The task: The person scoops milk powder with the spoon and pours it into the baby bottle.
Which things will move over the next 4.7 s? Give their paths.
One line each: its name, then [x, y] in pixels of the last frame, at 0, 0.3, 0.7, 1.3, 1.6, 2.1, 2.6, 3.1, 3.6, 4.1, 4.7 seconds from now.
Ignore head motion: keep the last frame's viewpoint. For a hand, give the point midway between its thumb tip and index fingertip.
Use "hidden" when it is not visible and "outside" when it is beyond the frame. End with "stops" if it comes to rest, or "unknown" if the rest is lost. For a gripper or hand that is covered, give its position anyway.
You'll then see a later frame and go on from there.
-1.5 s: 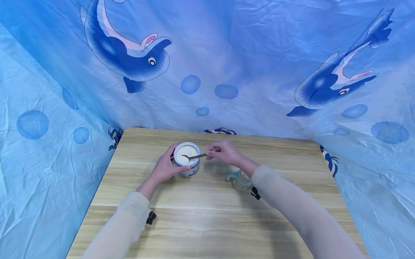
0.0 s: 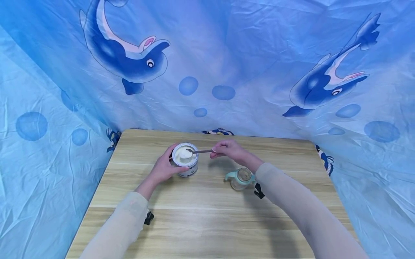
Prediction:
brown long-handled spoon: [200, 152] [199, 153] [202, 150] [218, 149] [229, 149] [250, 151] [262, 155] [266, 163] [268, 171] [267, 173] [265, 173]
left hand: [180, 157] [180, 157] [178, 157] [179, 153] [188, 152] [208, 156] [221, 165] [229, 172] [232, 176] stops
right hand: [208, 151] [207, 152] [210, 149] [229, 148] [240, 150] [262, 152] [274, 157] [278, 164] [280, 172] [279, 176] [277, 176]

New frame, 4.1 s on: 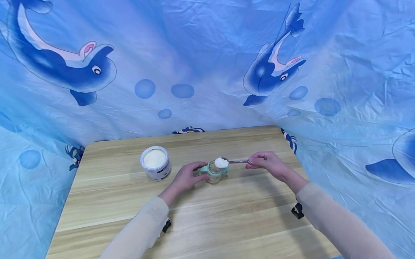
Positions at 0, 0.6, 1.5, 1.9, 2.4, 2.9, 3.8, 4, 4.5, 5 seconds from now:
brown long-handled spoon: [236, 162] [234, 162] [234, 162] [233, 161] [232, 162] [230, 162] [228, 160] [227, 159] [224, 161] [222, 166]
right hand: [247, 162] [244, 163] [244, 161] [244, 161] [241, 160] [239, 161] [234, 157] [232, 157] [226, 160] [229, 167]

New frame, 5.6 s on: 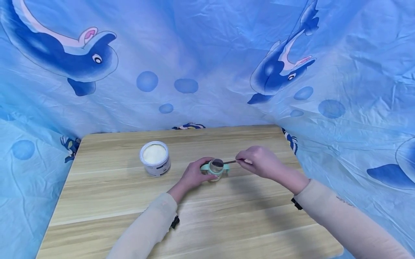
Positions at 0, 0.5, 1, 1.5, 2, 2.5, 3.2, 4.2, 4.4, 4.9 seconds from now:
brown long-handled spoon: [230, 162] [234, 159] [235, 161] [225, 156] [200, 152] [182, 148] [169, 146] [163, 153] stops
left hand: [212, 169] [212, 170] [211, 169] [199, 165] [163, 160] [147, 158] [145, 156] [148, 159] stops
right hand: [235, 163] [244, 159] [246, 160] [237, 156] [210, 151] [188, 147] [172, 144] [166, 152] stops

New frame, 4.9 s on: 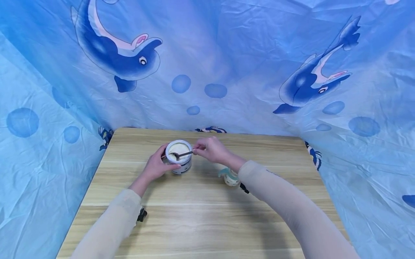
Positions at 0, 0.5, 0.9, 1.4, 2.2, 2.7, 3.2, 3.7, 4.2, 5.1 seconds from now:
brown long-handled spoon: [186, 154] [187, 154] [190, 151] [193, 148] [206, 146] [224, 146] [243, 155] [253, 164] [253, 165] [252, 167]
left hand: [172, 155] [172, 155] [173, 156] [172, 156] [170, 153] [174, 145] [196, 151] [218, 163] [227, 170] [231, 174]
right hand: [189, 152] [191, 152] [195, 149] [200, 146] [216, 144] [235, 145] [254, 154] [264, 164] unknown

